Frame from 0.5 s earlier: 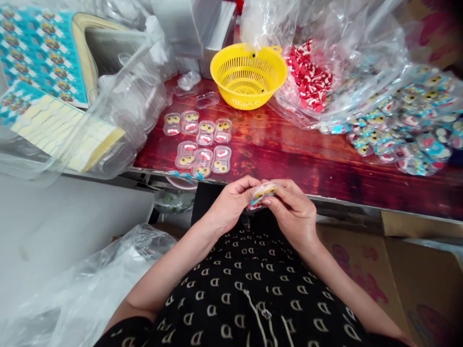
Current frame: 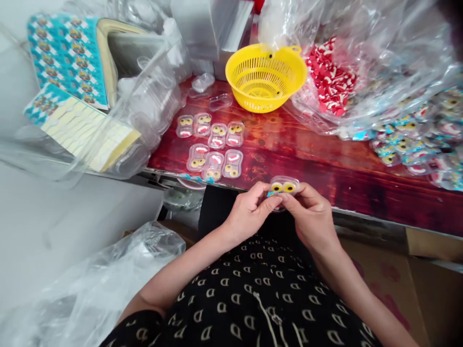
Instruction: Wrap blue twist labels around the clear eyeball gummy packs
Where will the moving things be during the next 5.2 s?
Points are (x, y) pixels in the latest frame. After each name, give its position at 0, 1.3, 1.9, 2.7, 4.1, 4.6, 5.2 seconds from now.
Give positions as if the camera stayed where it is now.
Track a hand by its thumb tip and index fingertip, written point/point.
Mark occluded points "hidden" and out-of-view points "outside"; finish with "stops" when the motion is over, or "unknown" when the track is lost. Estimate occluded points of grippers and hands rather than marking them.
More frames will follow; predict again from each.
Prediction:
clear eyeball gummy pack: (233, 164) (233, 164) (231, 169) (250, 205) (184, 217) (245, 198) (249, 196)
blue twist label: (210, 181) (210, 181) (210, 181) (210, 181) (217, 210) (235, 200) (241, 192)
left hand: (280, 196)/(278, 195) (258, 188)/(254, 177) (249, 189)/(247, 178) (255, 201)/(255, 201) (187, 218)/(190, 214) (248, 207)/(248, 202) (250, 204)/(252, 200)
right hand: (278, 196)/(281, 195) (254, 151)/(247, 152) (230, 161)/(239, 159) (249, 194)/(248, 188) (219, 210)/(227, 212) (245, 202)/(253, 210) (248, 195)/(256, 206)

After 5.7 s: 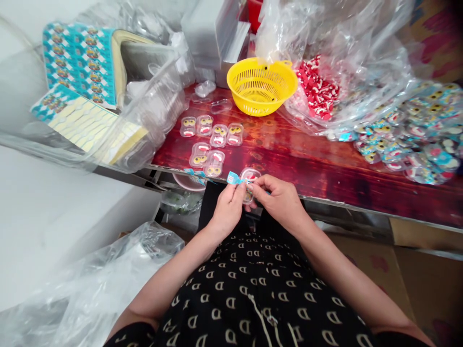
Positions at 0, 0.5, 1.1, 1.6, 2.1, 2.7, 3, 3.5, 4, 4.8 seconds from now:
clear eyeball gummy pack: (249, 186) (251, 175) (261, 187) (267, 190) (276, 189) (270, 187) (269, 190) (266, 190) (267, 184) hidden
blue twist label: (242, 182) (251, 175) (259, 185) (263, 188) (271, 188) (265, 185) (266, 190) (263, 191) (264, 183) hidden
left hand: (246, 182)/(251, 191) (248, 172)/(254, 182) (261, 182)/(268, 196) (266, 188)/(272, 202) (272, 186)/(276, 194) (259, 178)/(261, 177) (267, 180)/(267, 183) (264, 181)/(261, 187) (269, 186)/(270, 193) (248, 190)/(252, 194)
right hand: (249, 186)/(251, 195) (266, 181)/(268, 191) (262, 193)/(260, 193) (266, 198)/(264, 197) (273, 187)/(264, 195) (271, 189)/(271, 189) (272, 196)/(270, 194) (267, 192)/(264, 190) (268, 190)/(263, 185) (264, 142)/(260, 141)

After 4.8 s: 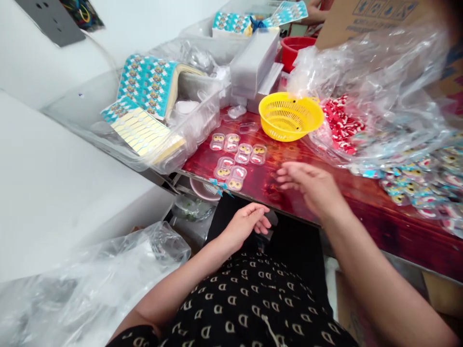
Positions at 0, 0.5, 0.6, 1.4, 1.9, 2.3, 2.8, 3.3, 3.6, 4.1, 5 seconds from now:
clear eyeball gummy pack: (237, 178) (237, 180) (237, 179) (266, 201) (265, 209) (253, 223) (211, 229) (202, 225) (211, 223) (259, 210) (262, 206)
blue twist label: (221, 187) (221, 187) (221, 187) (221, 187) (221, 187) (221, 187) (221, 187) (225, 200) (234, 209) (258, 204) (257, 201)
left hand: (267, 208)/(269, 213) (246, 204)/(242, 191) (246, 203)/(240, 189) (252, 199)/(254, 194) (264, 207)/(265, 207) (254, 216)/(259, 221) (212, 222)/(213, 227) (203, 219)/(205, 222) (212, 215)/(213, 217) (262, 208)/(264, 205) (262, 202)/(265, 205)
right hand: (289, 166)/(285, 164) (239, 174)/(241, 172) (239, 174)/(243, 173) (267, 196)/(268, 196) (266, 203)/(266, 204) (254, 213)/(256, 215) (228, 201)/(230, 197) (224, 199)/(229, 204) (236, 210)/(241, 216) (262, 207)/(269, 218) (258, 203)/(267, 217)

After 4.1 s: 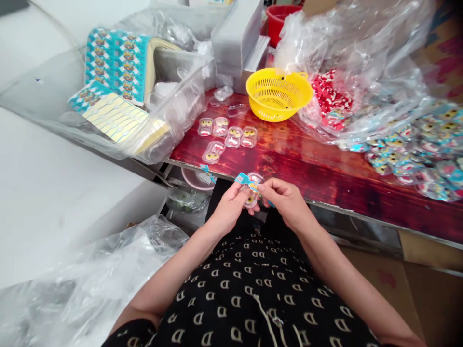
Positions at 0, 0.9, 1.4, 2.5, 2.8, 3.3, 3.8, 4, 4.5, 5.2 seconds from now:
clear eyeball gummy pack: (252, 191) (254, 187) (256, 182) (267, 183) (271, 183) (272, 189) (275, 191) (274, 189) (276, 190) (275, 194)
blue twist label: (250, 185) (249, 182) (254, 181) (266, 180) (269, 182) (270, 185) (273, 188) (271, 188) (272, 188) (272, 195)
left hand: (255, 189)/(256, 186) (254, 183)/(258, 186) (255, 178)/(258, 188) (261, 172)/(268, 193) (268, 175)/(274, 195) (273, 182)/(276, 197) (273, 184)/(275, 191) (271, 184)/(272, 185) (267, 181)/(266, 182) (274, 184)/(271, 185)
right hand: (255, 187)/(262, 198) (251, 184)/(261, 197) (263, 190)/(257, 195) (278, 186)/(278, 196) (276, 184)/(273, 191) (273, 192)/(272, 187) (279, 188)/(268, 195) (285, 193)/(276, 192) (278, 190)/(278, 195) (278, 199)/(279, 196)

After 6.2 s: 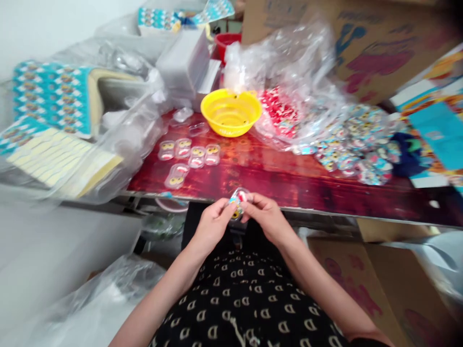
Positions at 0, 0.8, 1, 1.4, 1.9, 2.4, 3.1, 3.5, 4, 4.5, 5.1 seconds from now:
clear eyeball gummy pack: (212, 154) (212, 154) (212, 154) (213, 159) (219, 168) (226, 196) (176, 234) (140, 240) (158, 223) (219, 197) (224, 194)
blue twist label: (167, 196) (167, 196) (167, 196) (167, 196) (167, 196) (167, 196) (167, 196) (171, 209) (178, 208) (211, 195) (214, 192)
left hand: (238, 204)/(239, 210) (234, 193)/(235, 192) (229, 194)/(232, 193) (217, 194)/(222, 193) (212, 191)/(210, 185) (223, 194)/(226, 198) (173, 231)/(178, 234) (136, 238)/(144, 240) (155, 222)/(160, 222) (218, 202)/(221, 198) (222, 200)/(225, 196)
right hand: (239, 204)/(241, 205) (334, 102)/(335, 115) (240, 148)/(237, 148) (210, 158)/(211, 149) (216, 172)/(217, 161) (226, 193)/(225, 192) (195, 216)/(195, 212) (171, 206)/(176, 206) (181, 213)/(192, 219) (219, 199)/(225, 207) (221, 194)/(226, 202)

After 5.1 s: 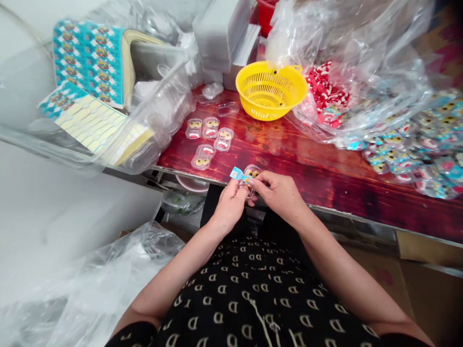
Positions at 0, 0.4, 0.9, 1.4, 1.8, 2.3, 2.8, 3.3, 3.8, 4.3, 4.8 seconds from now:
clear eyeball gummy pack: (251, 181) (253, 182) (251, 173) (246, 169) (254, 178) (267, 189) (274, 203) (267, 185) (268, 192) (281, 214) (276, 216)
blue twist label: (244, 177) (245, 178) (250, 178) (246, 171) (252, 175) (263, 186) (270, 199) (264, 186) (264, 189) (271, 206) (269, 207)
left hand: (249, 188)/(252, 184) (248, 181)/(252, 187) (245, 176)/(247, 181) (238, 169)/(242, 179) (251, 174)/(248, 188) (261, 188)/(258, 208) (269, 200)/(275, 209) (262, 190)/(265, 170) (259, 184)/(259, 188) (271, 207)/(270, 211) (271, 209)/(267, 210)
right hand: (248, 181)/(253, 190) (250, 181)/(253, 191) (252, 185)/(246, 181) (262, 182)/(263, 181) (261, 181)/(263, 186) (268, 192)/(266, 187) (271, 200)/(269, 204) (276, 192)/(270, 192) (267, 196)/(265, 193) (281, 212)/(273, 203) (278, 212)/(272, 201)

